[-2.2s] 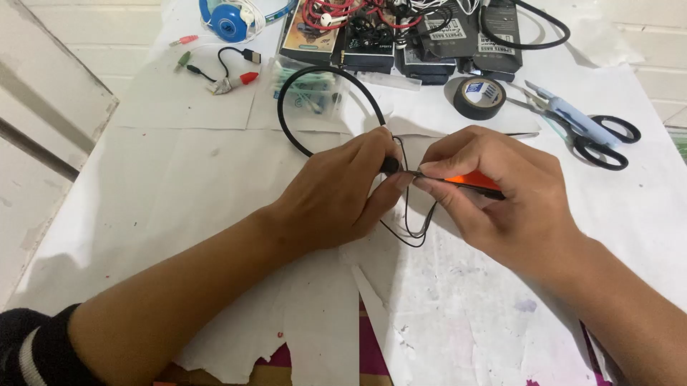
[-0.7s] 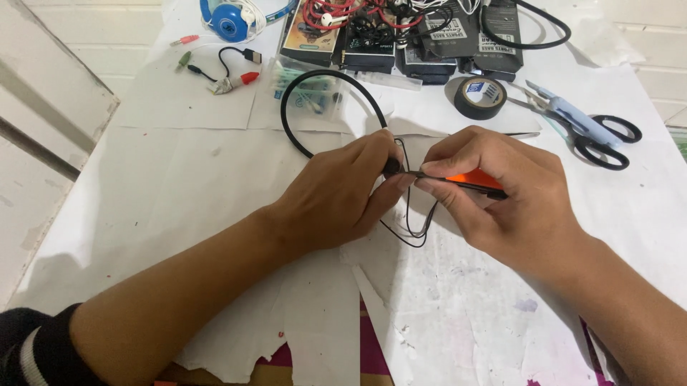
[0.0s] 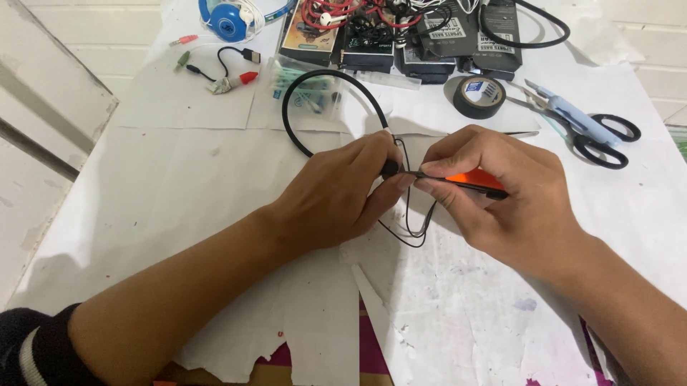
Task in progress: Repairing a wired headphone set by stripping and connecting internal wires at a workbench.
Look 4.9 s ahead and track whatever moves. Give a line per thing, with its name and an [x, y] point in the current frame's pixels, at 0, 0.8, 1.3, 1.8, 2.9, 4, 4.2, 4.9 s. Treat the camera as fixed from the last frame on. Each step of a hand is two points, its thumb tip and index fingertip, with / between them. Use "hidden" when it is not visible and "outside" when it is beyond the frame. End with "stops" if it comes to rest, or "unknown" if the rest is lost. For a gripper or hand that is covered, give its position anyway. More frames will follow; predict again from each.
black neckband earphones: [361, 135] [360, 135] [360, 135] [360, 135] [360, 136] [370, 142] [374, 138] [380, 136]
orange and black utility knife: [488, 186] [484, 184] [485, 183] [481, 183] [481, 182] [631, 115] [653, 108] outside
left hand: [406, 180]/[394, 174] [408, 180]/[389, 175] [406, 179]/[392, 171] [408, 178]/[387, 178] [409, 179]/[386, 178] [402, 168]/[380, 168] [404, 163]/[381, 164] [409, 150]/[399, 159]
right hand: [423, 183]/[433, 176] [422, 180]/[434, 173] [420, 184]/[434, 174] [419, 180]/[437, 174] [422, 179]/[437, 172] [507, 97]/[503, 103] [511, 98]/[516, 111] [530, 110]/[525, 124]

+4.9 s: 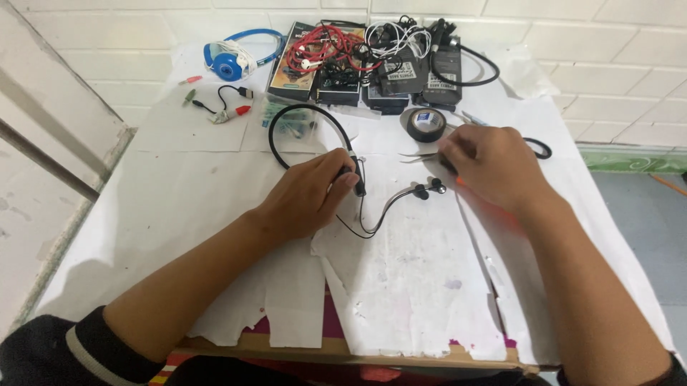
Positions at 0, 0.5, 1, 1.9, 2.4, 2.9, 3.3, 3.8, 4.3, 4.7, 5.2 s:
black neckband earphones: [335, 161] [345, 157] [352, 154] [345, 151] stops
orange and black utility knife: [478, 188] [491, 192] [508, 197] stops
light blue craft knife: [478, 121] [478, 121] [478, 121] [494, 124] [509, 110] [426, 163] [420, 172] stops
left hand: [354, 172]/[351, 178] [374, 153]/[380, 151] [375, 154]/[391, 148] [378, 165]/[391, 151] [375, 161]/[388, 151] [380, 167]/[381, 153] [379, 167]/[372, 163] [382, 168]/[366, 172] stops
right hand: [449, 144]/[449, 154] [441, 155]/[439, 146] [426, 160]/[420, 150] [474, 130]/[480, 123] [497, 119]/[501, 105] [402, 161]/[398, 157] [396, 160]/[392, 159] stops

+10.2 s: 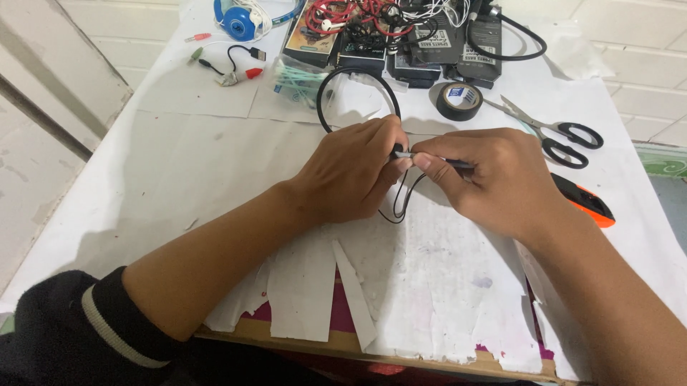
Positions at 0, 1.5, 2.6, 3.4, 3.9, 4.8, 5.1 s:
light blue craft knife: [453, 162] [455, 143] [450, 151] stops
right hand: [423, 155]/[410, 157] [420, 147]/[432, 151] [409, 156]/[419, 151] [410, 155]/[425, 161] [412, 155]/[426, 157] [413, 153]/[423, 156] [415, 151]/[419, 154]

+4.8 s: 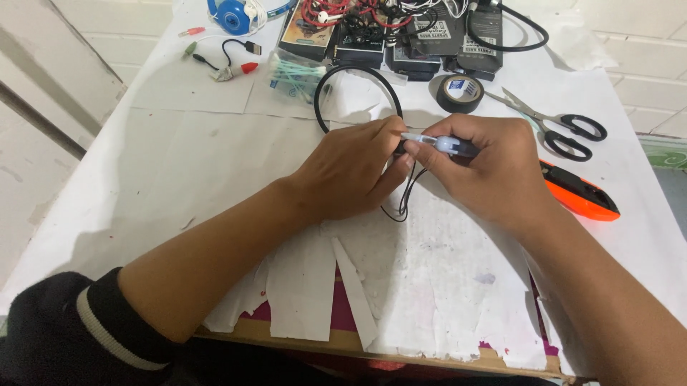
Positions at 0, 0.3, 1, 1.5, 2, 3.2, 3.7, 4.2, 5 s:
black neckband earphones: [375, 132] [375, 132] [374, 131] [373, 130] [376, 134] [379, 135] [381, 135] [382, 137] [390, 135]
light blue craft knife: [445, 144] [448, 141] [459, 132] [457, 130] [455, 129] [452, 134] [509, 92] [504, 117] [518, 125]
left hand: [409, 152]/[397, 153] [407, 153]/[394, 152] [411, 155]/[405, 138] [413, 147]/[405, 137] [415, 150]/[405, 140] [415, 148]/[403, 140] [409, 146]/[401, 140] [411, 153]/[406, 142] [409, 158]/[411, 176]
right hand: [411, 146]/[421, 149] [413, 144]/[417, 147] [420, 137]/[431, 136] [421, 135]/[431, 136] [419, 134]/[434, 131] [419, 135]/[426, 152] [478, 86]/[483, 103] [484, 119]/[490, 112] [492, 115]/[510, 123]

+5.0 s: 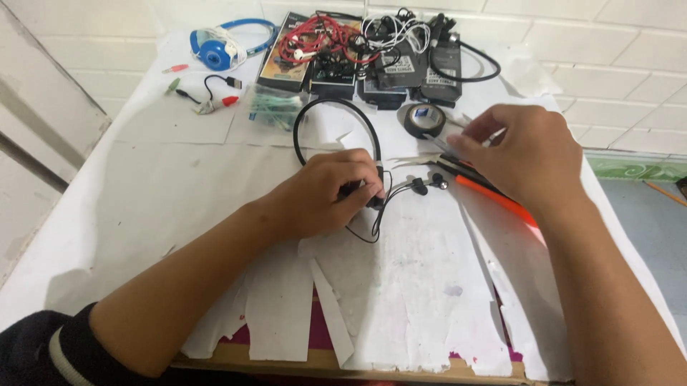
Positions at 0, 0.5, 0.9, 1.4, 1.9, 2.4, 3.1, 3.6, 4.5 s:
black neckband earphones: [357, 163] [357, 160] [353, 163] [341, 163] [329, 168] [317, 163] stops
orange and black utility knife: [491, 191] [489, 182] [487, 168] [455, 182] [443, 178] [418, 199] [425, 201] stops
light blue craft knife: [464, 153] [428, 151] stops
left hand: [375, 184]/[379, 200] [348, 193]/[388, 202] [358, 195]/[387, 202] [377, 186]/[388, 170] [363, 179]/[368, 178] [360, 184]/[355, 184] [368, 185]/[366, 179] stops
right hand: [451, 141]/[468, 148] [456, 179]/[462, 166] [478, 143]/[465, 151] [401, 167]/[394, 154] [398, 177]/[377, 157] [381, 195]/[367, 157] [386, 198]/[375, 155] [382, 199]/[373, 159] [384, 200]/[375, 161]

